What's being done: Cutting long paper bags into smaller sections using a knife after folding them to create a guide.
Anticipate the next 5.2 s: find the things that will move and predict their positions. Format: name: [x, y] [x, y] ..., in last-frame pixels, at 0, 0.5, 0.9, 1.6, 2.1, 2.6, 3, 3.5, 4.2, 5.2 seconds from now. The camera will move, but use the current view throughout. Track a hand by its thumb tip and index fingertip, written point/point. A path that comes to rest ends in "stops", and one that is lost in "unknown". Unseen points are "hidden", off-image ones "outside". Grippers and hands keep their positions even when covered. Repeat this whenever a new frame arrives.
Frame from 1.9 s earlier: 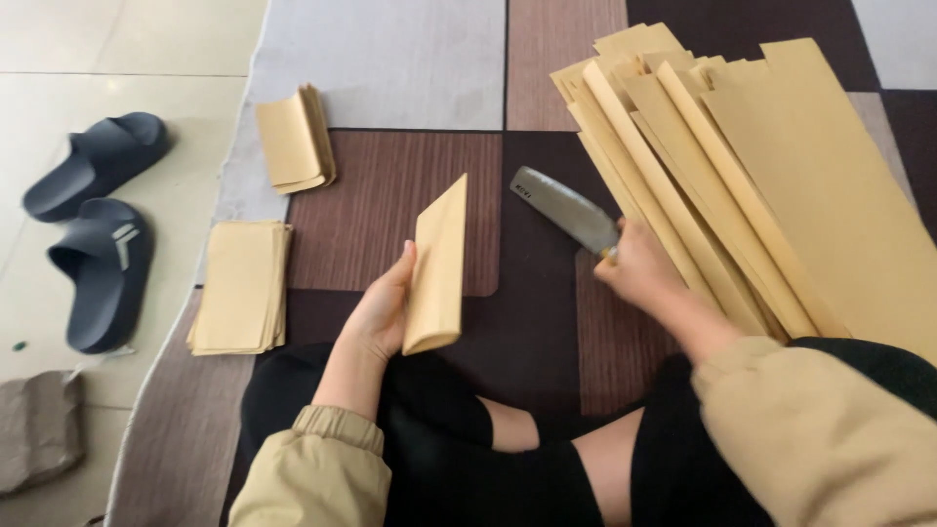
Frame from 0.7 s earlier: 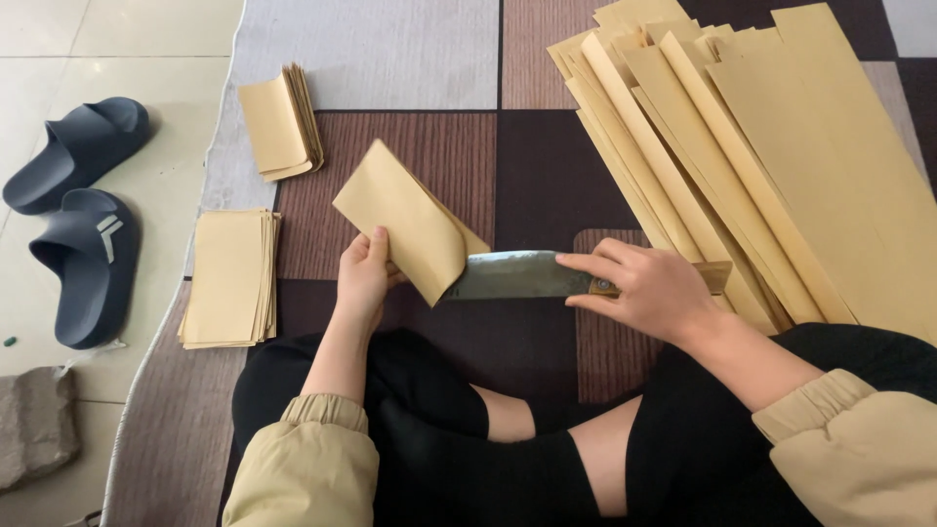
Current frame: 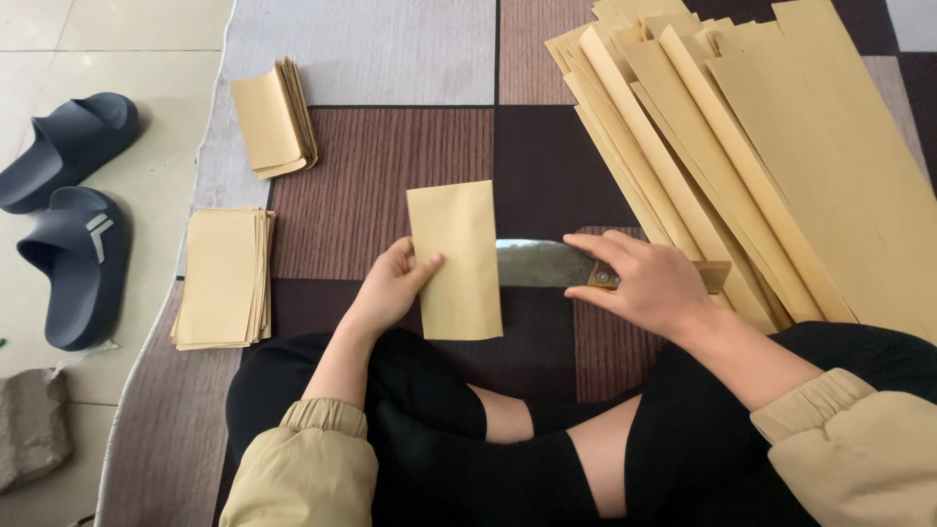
steel knife with wooden handle: [553, 263] [549, 247] [547, 240] [555, 234] [554, 239] [598, 184] [593, 218] stops
short folded kraft paper piece: [457, 261] [468, 281] [477, 271] [484, 258] [489, 259] [494, 256] [501, 246] [508, 251] [496, 259] [512, 269]
left hand: [442, 254]/[440, 246] [474, 289]/[460, 267] [476, 273]/[467, 271] [472, 253]/[466, 268] [480, 253]/[473, 270] [473, 268]/[470, 282] [494, 252]/[493, 260] [459, 243]/[477, 238] [485, 248]/[489, 246] [494, 279]/[494, 264]
right hand: [567, 292]/[567, 242] [567, 282]/[575, 234] [571, 275]/[573, 233] [573, 265]/[581, 238] [569, 267]/[577, 242] [608, 228]/[634, 210] [545, 247]/[544, 243] [556, 236]/[546, 233] [548, 257]/[530, 266] [536, 265]/[539, 261]

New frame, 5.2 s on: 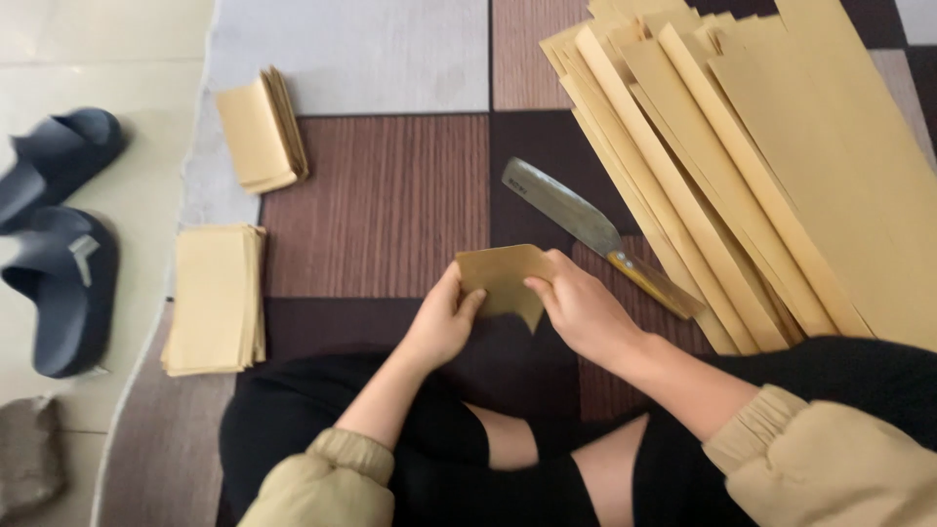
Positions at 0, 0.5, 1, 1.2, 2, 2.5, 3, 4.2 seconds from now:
short folded kraft paper piece: [504, 280] [255, 160] [249, 144] [249, 116] [251, 134] stops
long kraft paper strip: hidden hidden hidden hidden hidden [775, 170] [445, 315] [540, 232]
left hand: [486, 289]/[486, 273] [250, 184]/[246, 183] [225, 134]/[196, 156] [302, 122]/[208, 130] [475, 274]/[458, 228] [501, 294]/[503, 277] [413, 259]/[511, 280] [507, 294]/[516, 278]
right hand: [529, 276]/[532, 270] [511, 311]/[512, 280] [506, 335]/[506, 309] [503, 343]/[505, 317] [819, 99]/[808, 131] [780, 187]/[780, 207] [499, 428]/[479, 427] [565, 228]/[568, 221]

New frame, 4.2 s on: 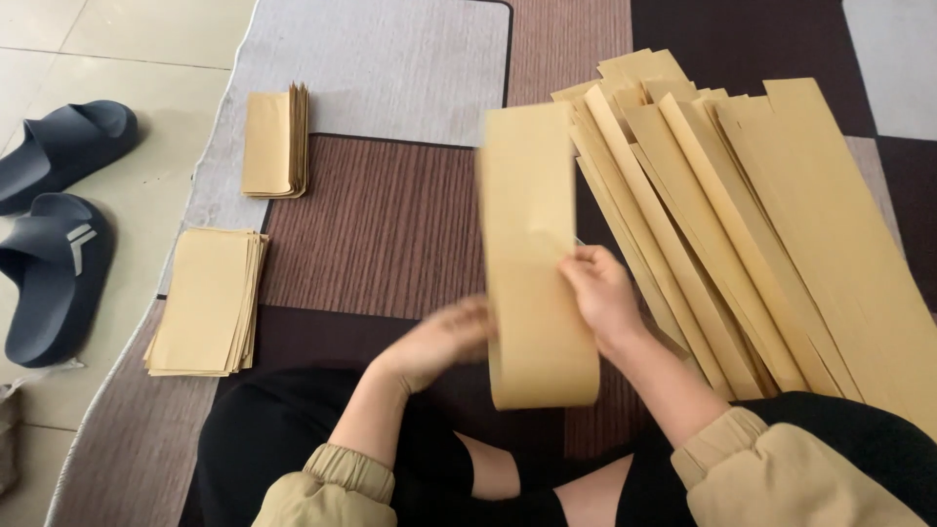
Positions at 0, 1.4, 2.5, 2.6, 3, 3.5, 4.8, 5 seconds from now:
long kraft paper strip: [536, 263] [549, 307] [548, 309] [547, 309] [547, 309] [547, 309] [550, 316] [544, 321]
left hand: [501, 319]/[510, 305] [531, 305]/[533, 304] [533, 298]/[539, 302] [529, 302]/[537, 309] [531, 296]/[539, 302] [530, 297]/[538, 302] [527, 301]/[535, 308] [521, 298]/[531, 302]
right hand: [560, 262]/[563, 256] [601, 219]/[575, 230] [596, 223]/[579, 248] [596, 223]/[579, 251] [598, 222]/[581, 249] [598, 225]/[578, 239] [601, 227]/[581, 249] [617, 229]/[627, 191]

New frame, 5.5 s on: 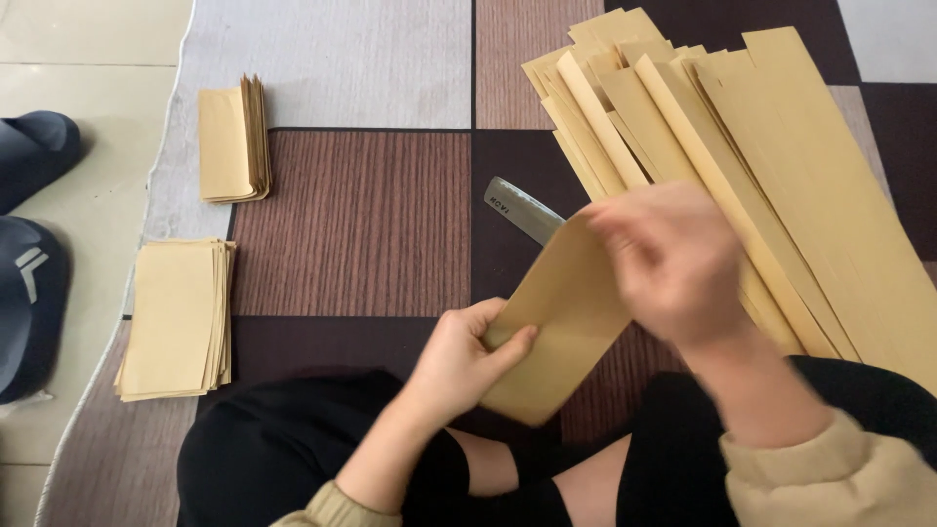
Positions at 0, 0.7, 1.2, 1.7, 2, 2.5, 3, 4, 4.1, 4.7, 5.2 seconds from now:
steel knife with wooden handle: [539, 220] [539, 220] [539, 220] [539, 220] [539, 220] [539, 220] [547, 210] [560, 195] [555, 210] [553, 213] [543, 231]
long kraft paper strip: [564, 315] [573, 235] [550, 228] [517, 238] [507, 339] [593, 340] [554, 263] [411, 270] [410, 276] [418, 281] [420, 282]
left hand: [531, 331]/[527, 340] [394, 262]/[409, 262] [339, 242]/[366, 272] [312, 230]/[318, 256] [505, 266]/[476, 266] [474, 280]/[449, 276] [528, 309]/[486, 191] [378, 255]/[394, 254] stops
right hand: [608, 214]/[588, 218] [773, 141]/[757, 144] [765, 145]/[747, 185] [726, 154]/[710, 154] [556, 298]/[556, 243] [678, 262]/[649, 272] [633, 209]/[593, 210] [597, 273]/[620, 233] [610, 286]/[624, 240] [594, 278]/[611, 244] [591, 288]/[603, 250]

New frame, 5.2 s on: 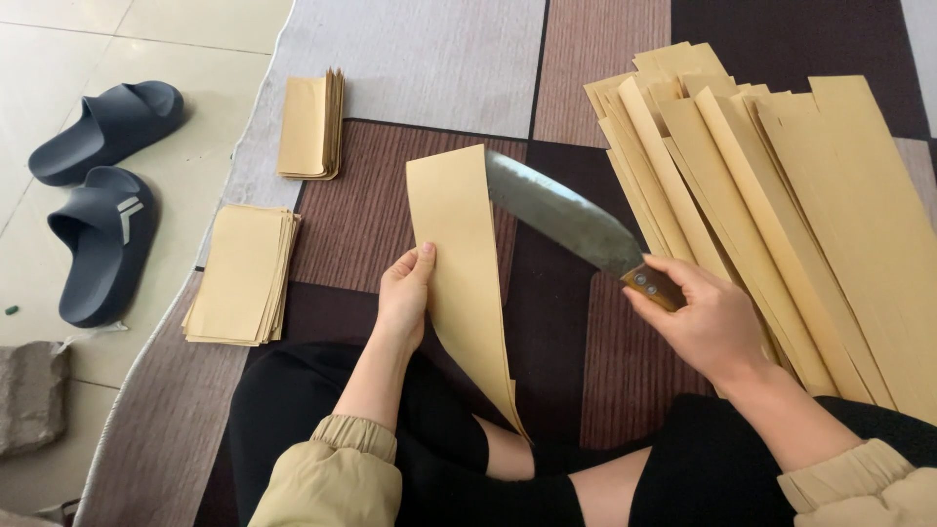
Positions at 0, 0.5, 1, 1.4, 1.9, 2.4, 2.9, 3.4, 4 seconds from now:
steel knife with wooden handle: [589, 234] [585, 268] [622, 222] [584, 257] [588, 251] [587, 252] [619, 229] [636, 226] [636, 226]
long kraft paper strip: [463, 271] [492, 288] [488, 234] [471, 277] [475, 274] [472, 275] [400, 275] [512, 244] [497, 330]
left hand: [432, 239]/[444, 245] [473, 260]/[470, 256] [442, 237]/[445, 226] [432, 261]/[425, 267] [416, 286]/[413, 285] [409, 293]/[408, 297] [329, 307]/[327, 310] [489, 292]/[487, 296] [457, 278]/[453, 292]
right hand: [627, 296]/[643, 261] [611, 318]/[617, 281] [624, 279]/[642, 249] [589, 293]/[606, 278] [588, 282]/[611, 268] [590, 281]/[608, 268] [618, 271]/[644, 264] [570, 310]/[558, 282] [543, 346]/[549, 333]

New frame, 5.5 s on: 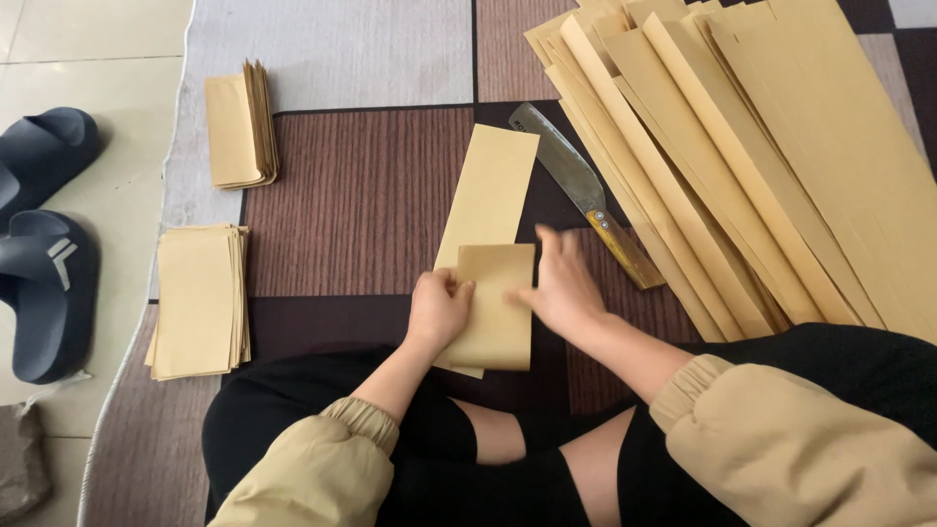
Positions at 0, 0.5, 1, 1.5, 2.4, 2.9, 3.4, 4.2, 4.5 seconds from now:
steel knife with wooden handle: [578, 183] [578, 183] [578, 183] [578, 183] [578, 183] [578, 183] [572, 191] [530, 218] [527, 232]
long kraft paper strip: [495, 307] [503, 300] [506, 287] [485, 238] [514, 324] [490, 281] [437, 258] [396, 240] [403, 244]
left hand: [475, 288]/[466, 288] [479, 266]/[488, 256] [507, 288]/[495, 271] [410, 224]/[426, 232] [493, 261]/[495, 258] [486, 251]/[483, 250] [403, 233]/[432, 237] [355, 229]/[368, 215] [361, 229]/[376, 216]
right hand: [509, 300]/[539, 232] [497, 237]/[494, 228] [512, 215]/[514, 219] [561, 198]/[557, 200] [479, 256]/[490, 251] [524, 194]/[514, 208] [580, 250]/[605, 230] [566, 268]/[584, 238] [563, 276]/[582, 244]

